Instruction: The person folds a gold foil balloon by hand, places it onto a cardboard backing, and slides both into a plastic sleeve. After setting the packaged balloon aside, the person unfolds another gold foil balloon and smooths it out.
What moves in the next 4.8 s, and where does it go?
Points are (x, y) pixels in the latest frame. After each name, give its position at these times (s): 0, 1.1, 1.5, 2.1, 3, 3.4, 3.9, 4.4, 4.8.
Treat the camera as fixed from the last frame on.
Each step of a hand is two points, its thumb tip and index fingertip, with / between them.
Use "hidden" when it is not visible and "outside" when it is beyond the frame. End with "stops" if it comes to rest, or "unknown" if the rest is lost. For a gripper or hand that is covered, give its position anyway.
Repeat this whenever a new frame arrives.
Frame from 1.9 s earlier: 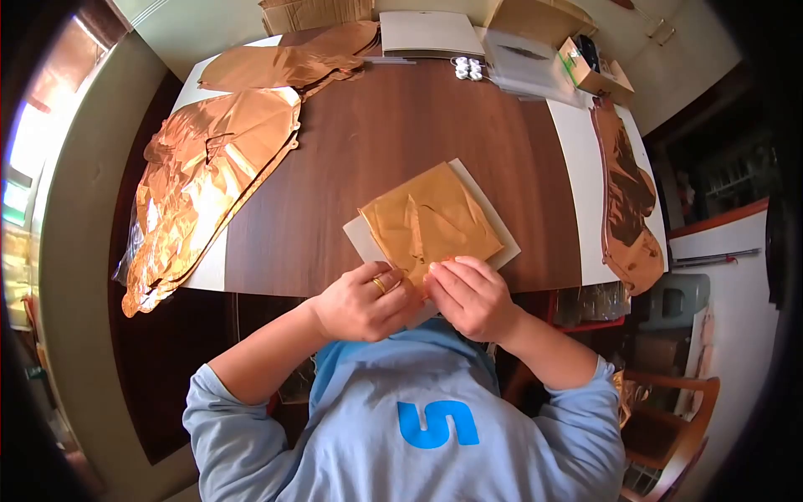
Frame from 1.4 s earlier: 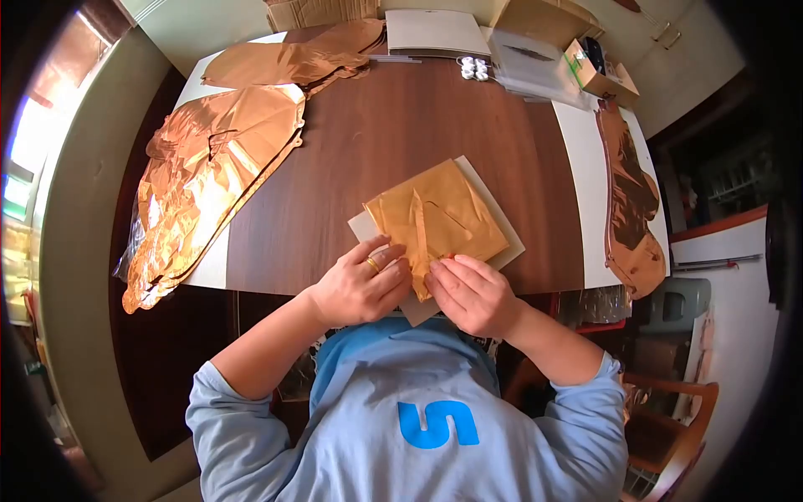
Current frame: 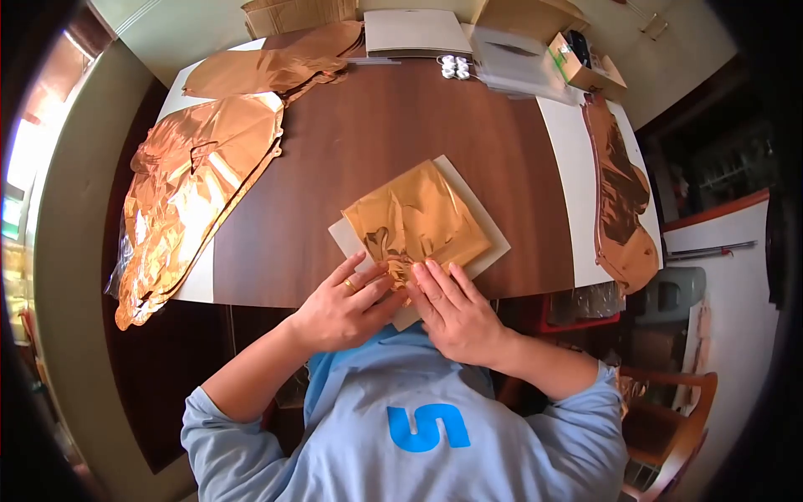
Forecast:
folded gold foil balloon: (414, 226) (410, 211) (429, 230) (432, 246) (425, 257) (421, 265) (416, 267) (416, 267) (424, 267)
white cardboard backing: (418, 235) (418, 235) (418, 235) (422, 251) (429, 264) (424, 271) (421, 273) (418, 273) (429, 272)
left hand: (385, 311)/(405, 293) (451, 299)/(468, 254) (422, 244)/(418, 183) (423, 293)/(430, 233) (402, 341)/(420, 321) (392, 341)/(408, 329) (392, 339)/(413, 333) (392, 339)/(409, 334) (399, 337)/(418, 330)
right hand: (425, 322)/(415, 283) (428, 321)/(429, 264) (428, 320)/(424, 262) (473, 320)/(472, 325) (447, 304)/(437, 304) (446, 310)/(436, 306) (463, 304)/(445, 311) (504, 293)/(462, 294) (458, 316)/(436, 320)

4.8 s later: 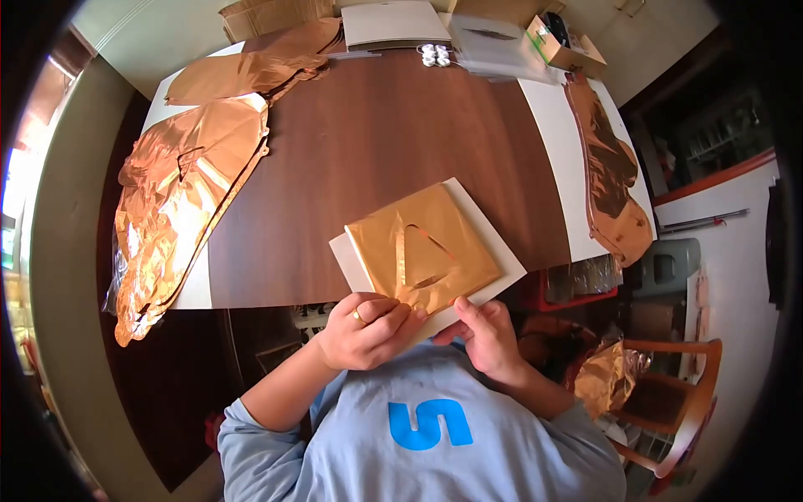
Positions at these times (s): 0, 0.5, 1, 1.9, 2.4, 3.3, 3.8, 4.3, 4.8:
left hand: (403, 324)/(422, 314) (397, 326)/(416, 313) (391, 330)/(409, 313) (386, 221)/(380, 200) (383, 203)/(386, 207) (396, 207)/(390, 211) (392, 202)/(388, 226) (382, 209)/(370, 225) (380, 205)/(374, 220)
right hand: (459, 297)/(438, 304) (451, 288)/(439, 295) (453, 284)/(443, 281) (451, 293)/(444, 282) (452, 292)/(444, 284) (457, 291)/(467, 269) (462, 290)/(474, 266) (453, 284)/(468, 261) (450, 288)/(480, 259)

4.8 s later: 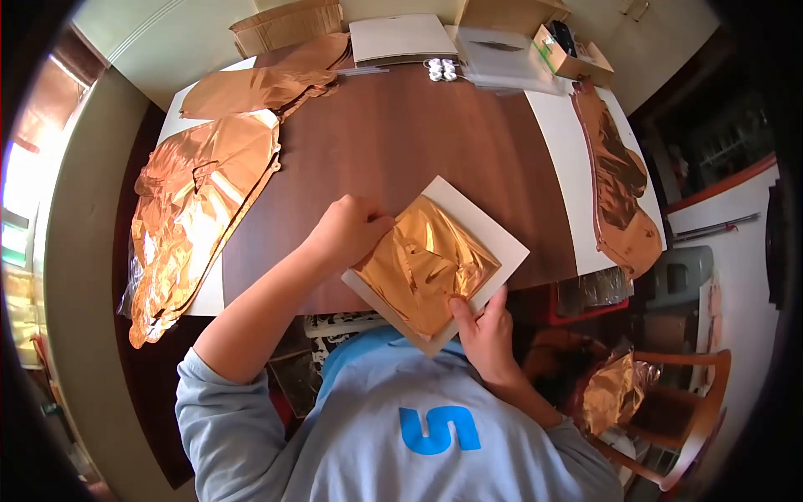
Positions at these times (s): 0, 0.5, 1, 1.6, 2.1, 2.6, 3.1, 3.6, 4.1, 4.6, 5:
folded gold foil balloon: (425, 266) (428, 264) (412, 244) (406, 246) (405, 247) (404, 245) (420, 265) (416, 261) (422, 258) (400, 252) (397, 252)
white cardboard backing: (435, 265) (435, 261) (419, 247) (411, 250) (402, 250) (408, 250) (421, 274) (569, 239) (410, 239) (385, 250) (385, 250)
left hand: (386, 220)/(380, 235) (398, 222)/(388, 230) (393, 211)/(382, 203) (377, 203)/(366, 190) (415, 263)/(401, 209) (410, 264)/(370, 208) (424, 292)/(413, 226) (417, 287)/(406, 220) (413, 275)/(400, 215) (330, 207)/(332, 191) (328, 229)/(337, 203)
right hand: (454, 302)/(485, 273) (451, 300)/(491, 269) (498, 273)/(522, 244) (412, 244)/(413, 189) (408, 245)/(406, 189) (474, 227)/(484, 212) (485, 303)/(483, 313) (627, 262)/(623, 264) (483, 255)/(496, 254) (422, 226)/(407, 198) (402, 214)/(385, 190)

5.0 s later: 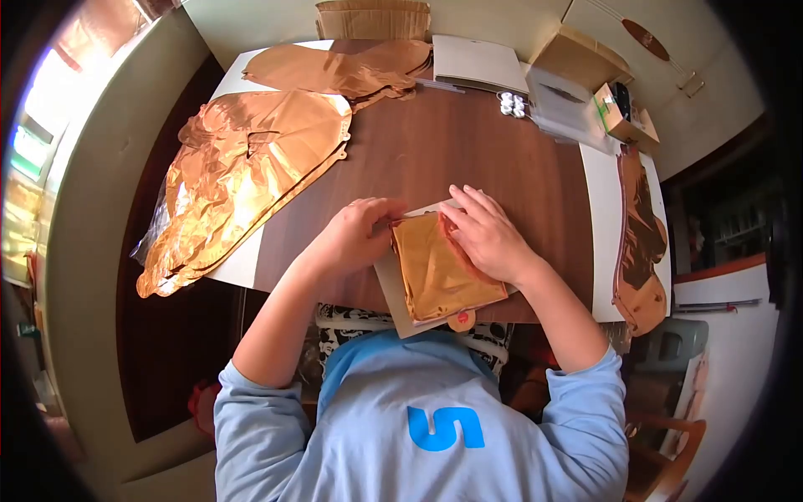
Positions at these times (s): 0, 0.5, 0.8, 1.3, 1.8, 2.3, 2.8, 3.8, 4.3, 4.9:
left hand: (388, 229)/(401, 206) (387, 230)/(404, 213) (388, 233)/(403, 217) (387, 234)/(399, 214) (391, 233)/(399, 218) (390, 228)/(397, 232) (385, 232)/(392, 243) (382, 233)/(387, 249) (441, 285)/(441, 230) (420, 297)/(404, 238)
right hand: (457, 232)/(447, 206) (492, 212)/(485, 206) (486, 210)/(478, 209) (482, 205)/(477, 210) (482, 204)/(478, 209) (479, 207)/(479, 218) (481, 207)/(483, 219) (441, 258)/(433, 209) (441, 259)/(430, 211) (460, 248)/(451, 201)

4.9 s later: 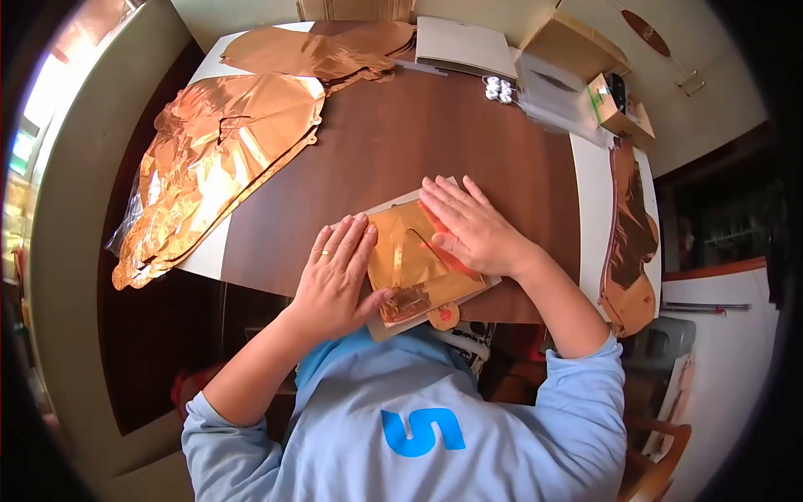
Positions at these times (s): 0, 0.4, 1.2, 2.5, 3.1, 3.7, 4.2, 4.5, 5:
folded gold foil balloon: (420, 261) (423, 265) (440, 262) (439, 266) (443, 264) (454, 262) (455, 248) (450, 260) (436, 270)
white cardboard backing: (420, 261) (420, 265) (439, 259) (438, 261) (438, 261) (438, 261) (438, 261) (438, 261) (436, 266)
left hand: (389, 293)/(372, 229) (394, 293)/(384, 230) (408, 269)/(416, 218) (402, 324)/(418, 284) (402, 296)/(425, 274) (404, 283)/(425, 266) (415, 268)/(421, 249) (409, 286)/(423, 273) (406, 323)/(428, 248)
right hand: (433, 241)/(425, 190) (443, 252)/(442, 203) unknown

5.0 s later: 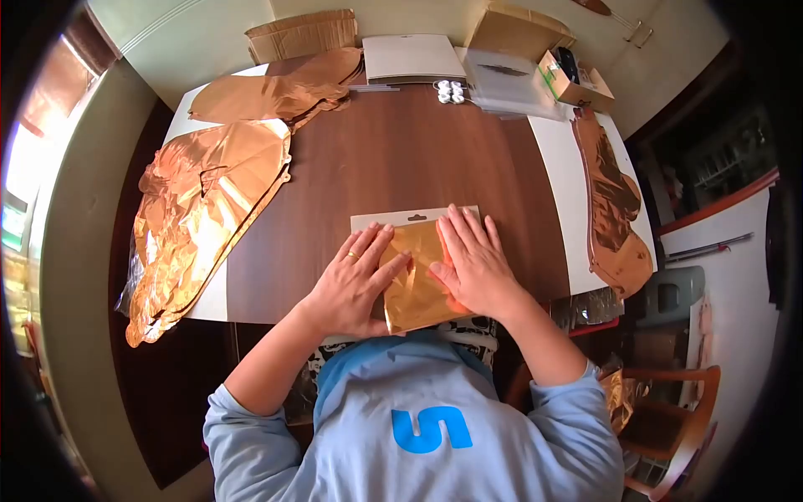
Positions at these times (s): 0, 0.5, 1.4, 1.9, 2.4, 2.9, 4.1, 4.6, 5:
folded gold foil balloon: (420, 274) (417, 274) (414, 266) (414, 268) (417, 267) (420, 265) (528, 280) (543, 269) (565, 263)
white cardboard backing: (419, 270) (417, 270) (415, 263) (415, 264) (415, 262) (419, 261) (524, 273) (538, 261) (559, 254)
clear plastic sleeve: (509, 84) (509, 84) (509, 84) (509, 84) (509, 84) (509, 84) (509, 84) (512, 83) (532, 74)
left hand: (403, 328)/(408, 255) (381, 345)/(401, 243) (384, 327)/(401, 237) (387, 330)/(399, 239) (425, 296)/(399, 230) (425, 274)/(413, 209) (501, 100)/(497, 94) (496, 87)/(490, 87) (524, 90)/(523, 88)

